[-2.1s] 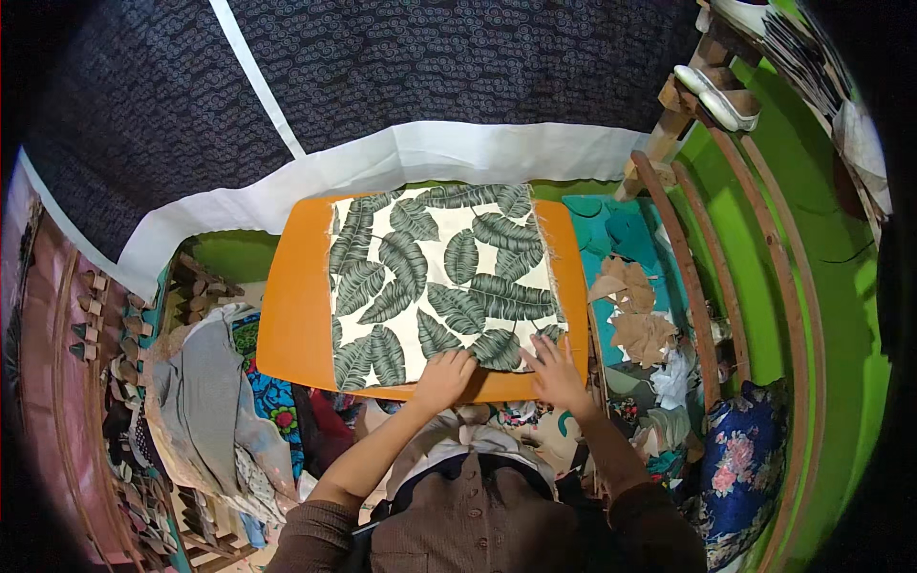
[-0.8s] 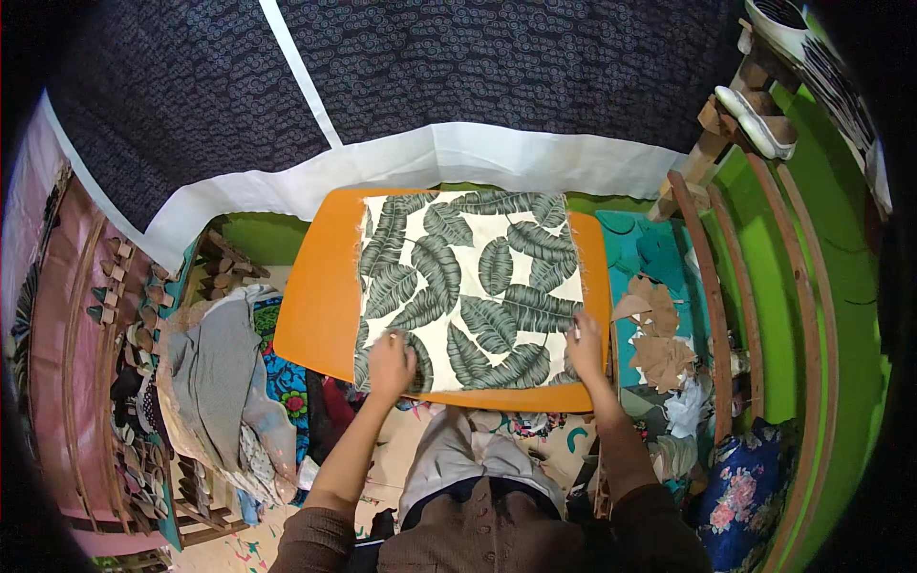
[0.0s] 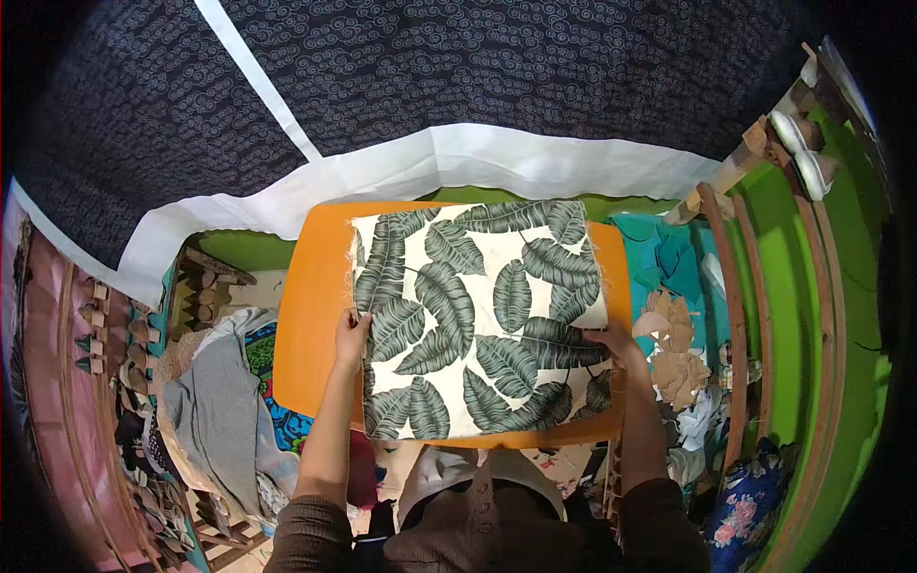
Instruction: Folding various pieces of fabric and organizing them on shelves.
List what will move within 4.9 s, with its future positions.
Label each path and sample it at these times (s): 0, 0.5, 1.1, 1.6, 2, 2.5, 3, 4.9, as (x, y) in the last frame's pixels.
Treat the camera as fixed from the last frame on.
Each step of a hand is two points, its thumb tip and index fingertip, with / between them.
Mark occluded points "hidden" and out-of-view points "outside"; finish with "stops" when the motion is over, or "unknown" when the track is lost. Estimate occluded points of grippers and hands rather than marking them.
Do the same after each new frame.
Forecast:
left hand: (368, 314)/(362, 317) (477, 404)/(472, 350) (524, 372)/(506, 308) (503, 314)/(509, 299) (492, 322)/(502, 294) (389, 300)/(369, 291) (361, 277)/(361, 261) (433, 381)/(424, 364)
right hand: (584, 333)/(584, 323) (586, 346)/(595, 332) (581, 325)/(572, 301) (586, 316)/(592, 302) (578, 312)/(602, 256) (589, 319)/(583, 300) (636, 289)/(636, 272) (552, 344)/(542, 316)

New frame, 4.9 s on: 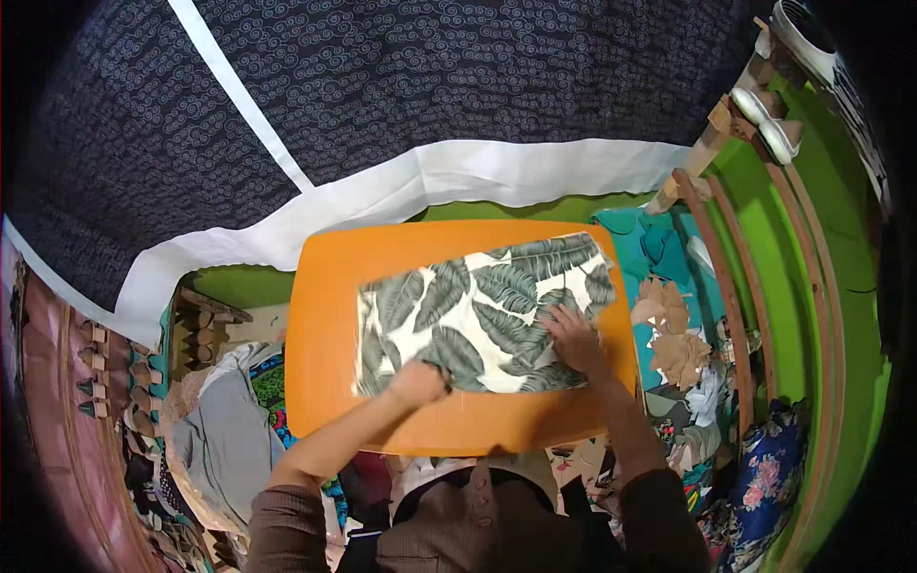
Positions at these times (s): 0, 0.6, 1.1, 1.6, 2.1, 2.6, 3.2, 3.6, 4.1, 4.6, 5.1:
cream fabric with green leaf print: (483, 318) (474, 331) (475, 339) (478, 341) (476, 360) (475, 354) (482, 338) (486, 336) (485, 352) (497, 328) (489, 343)
left hand: (445, 393)/(435, 377) (443, 362)/(445, 333) (411, 404)/(418, 388) (438, 409)/(432, 398) (407, 339)/(393, 317) (461, 372)/(459, 342) (379, 334)/(407, 320) (368, 351)/(405, 347) (410, 373)/(407, 373) (454, 266)/(463, 289) (423, 336)/(416, 345)
right hand: (557, 342)/(543, 317) (517, 352)/(508, 342) (515, 387)/(499, 378) (551, 389)/(530, 373) (505, 312)/(506, 287) (463, 425)/(458, 396) (503, 407)/(501, 380) (440, 447)/(428, 422) (540, 412)/(528, 421) (576, 309)/(562, 313) (537, 372)/(541, 375)

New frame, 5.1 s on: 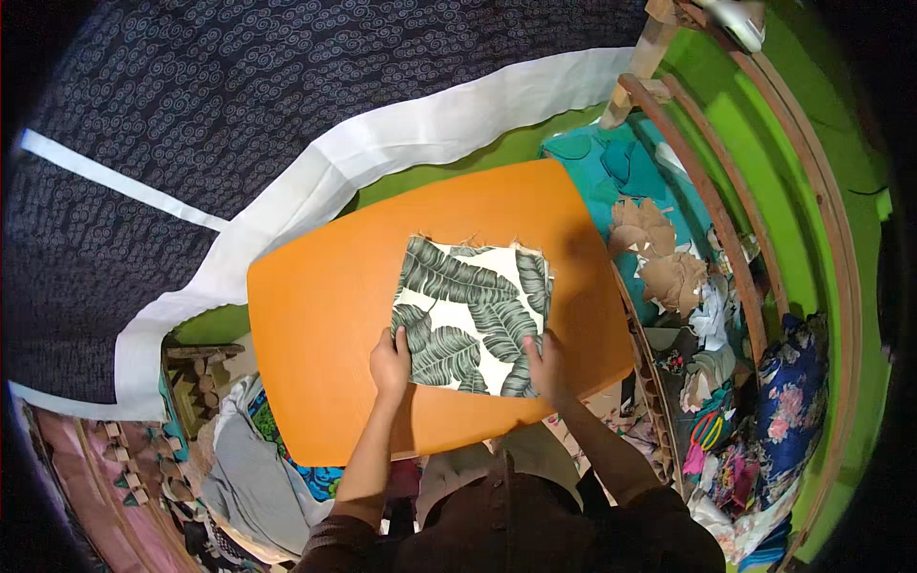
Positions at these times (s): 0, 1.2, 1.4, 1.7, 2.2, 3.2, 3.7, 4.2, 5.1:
cream fabric with green leaf print: (470, 318) (469, 316) (477, 315) (440, 327) (444, 352) (689, 500) (740, 515) (769, 495) (769, 486)
left hand: (402, 329)/(398, 338) (429, 336)/(412, 310) (427, 318)/(412, 290) (398, 308)/(362, 290) (400, 334)/(399, 326) (651, 404)/(657, 412) (727, 454)/(730, 446) (767, 432)/(768, 422) (747, 453)/(765, 437)
right hand: (527, 338)/(533, 337) (507, 329)/(530, 303) (511, 328)/(535, 316) (491, 360)/(495, 351) (493, 366)/(503, 351) (689, 510)/(692, 486) (723, 531)/(731, 515) (759, 502)/(773, 483) (751, 453)/(768, 445)

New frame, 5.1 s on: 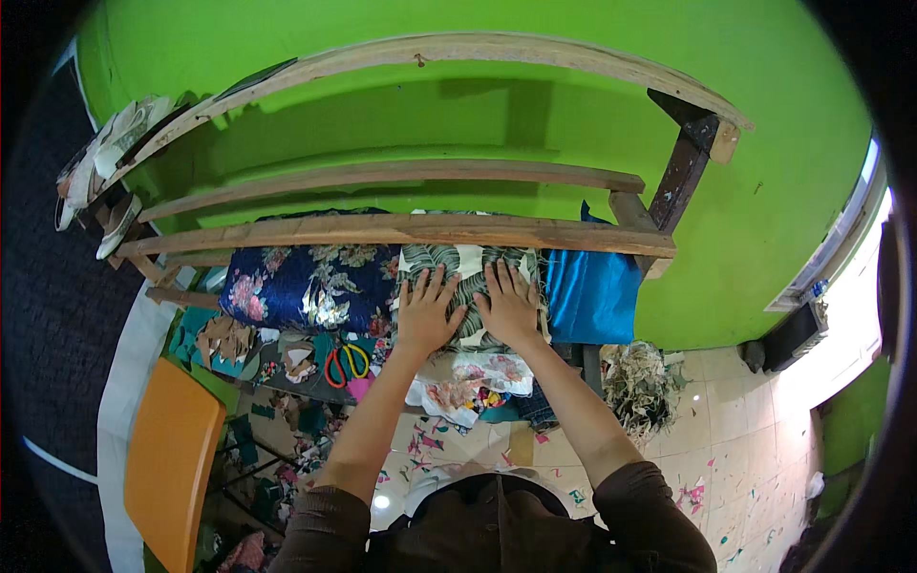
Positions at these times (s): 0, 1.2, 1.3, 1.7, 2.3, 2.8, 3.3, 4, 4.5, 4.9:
cream fabric with green leaf print: (467, 291) (500, 301) (500, 301) hidden hidden hidden hidden hidden hidden hidden
gray striped fabric: outside outside outside outside outside outside outside (180, 488) (153, 436) (185, 459)
left hand: (461, 306)/(455, 275) (355, 570)/(332, 568) outside outside outside outside outside (160, 550)/(153, 545) (126, 508)/(110, 499) (244, 514)/(236, 508)
right hand: (479, 297)/(491, 266) (350, 559)/(324, 548) outside outside outside outside outside (114, 402)/(112, 410) (131, 357)/(128, 367) (240, 384)/(247, 379)

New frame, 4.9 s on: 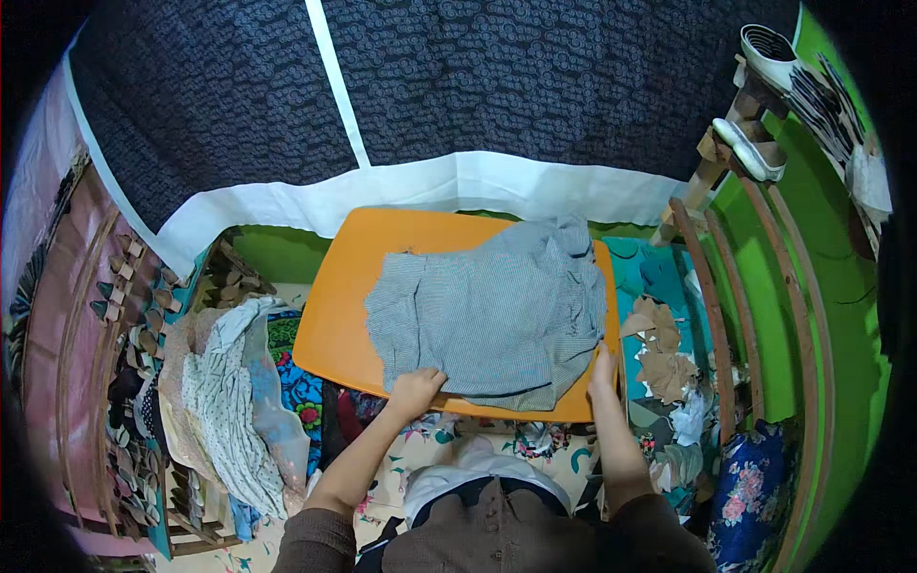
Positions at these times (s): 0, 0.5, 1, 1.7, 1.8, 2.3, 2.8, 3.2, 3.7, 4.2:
gray striped fabric: (490, 315) (507, 309) (516, 310) (457, 243) (447, 192) (483, 256) (485, 328) (467, 309) (461, 281) (457, 283)
left hand: (440, 390)/(442, 378) (475, 399)/(486, 358) (465, 365)/(465, 352) (332, 248)/(333, 228) (306, 186)/(303, 165) (391, 338)/(395, 310) (383, 420)/(375, 417) (355, 327)/(362, 300) (445, 336)/(436, 299) (440, 353)/(450, 334)
right hand: (588, 343)/(591, 343) (516, 388)/(504, 364) (539, 390)/(537, 358) (564, 216)/(556, 204) (580, 141)/(569, 124) (608, 271)/(593, 252) (574, 408)/(578, 396) (562, 274)/(557, 261) (512, 302)/(519, 266) (532, 337)/(520, 317)

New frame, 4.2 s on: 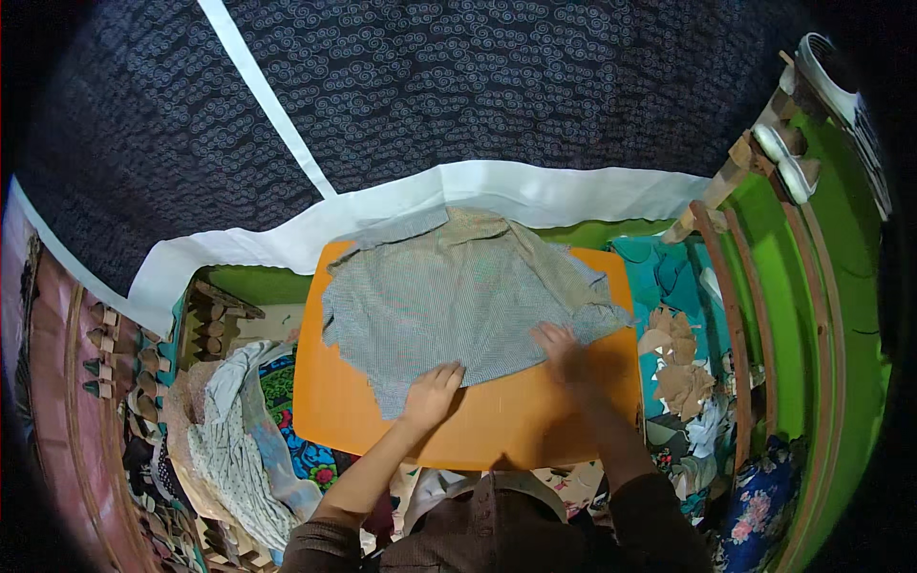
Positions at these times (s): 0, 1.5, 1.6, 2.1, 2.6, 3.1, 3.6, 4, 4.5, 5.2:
gray striped fabric: (461, 301) (453, 477) (487, 508) (473, 442) (489, 347) (477, 356) (477, 356) (478, 344) (496, 341) (505, 338)
left hand: (452, 386)/(460, 365) (383, 509)/(377, 490) (395, 524)/(379, 493) (330, 428)/(346, 411) (344, 288)/(343, 282) (451, 324)/(437, 296) (416, 373)/(402, 348) (408, 358)/(401, 328) (455, 419)/(432, 383) (386, 355)/(399, 343)
right hand: (546, 352)/(532, 332) (550, 545)/(547, 532) (567, 522)/(556, 512) (629, 401)/(617, 385) (603, 246)/(606, 239) (504, 317)/(512, 290) (510, 342)/(511, 316) (467, 389)/(488, 366) (518, 380)/(526, 349) (467, 454)/(467, 431)

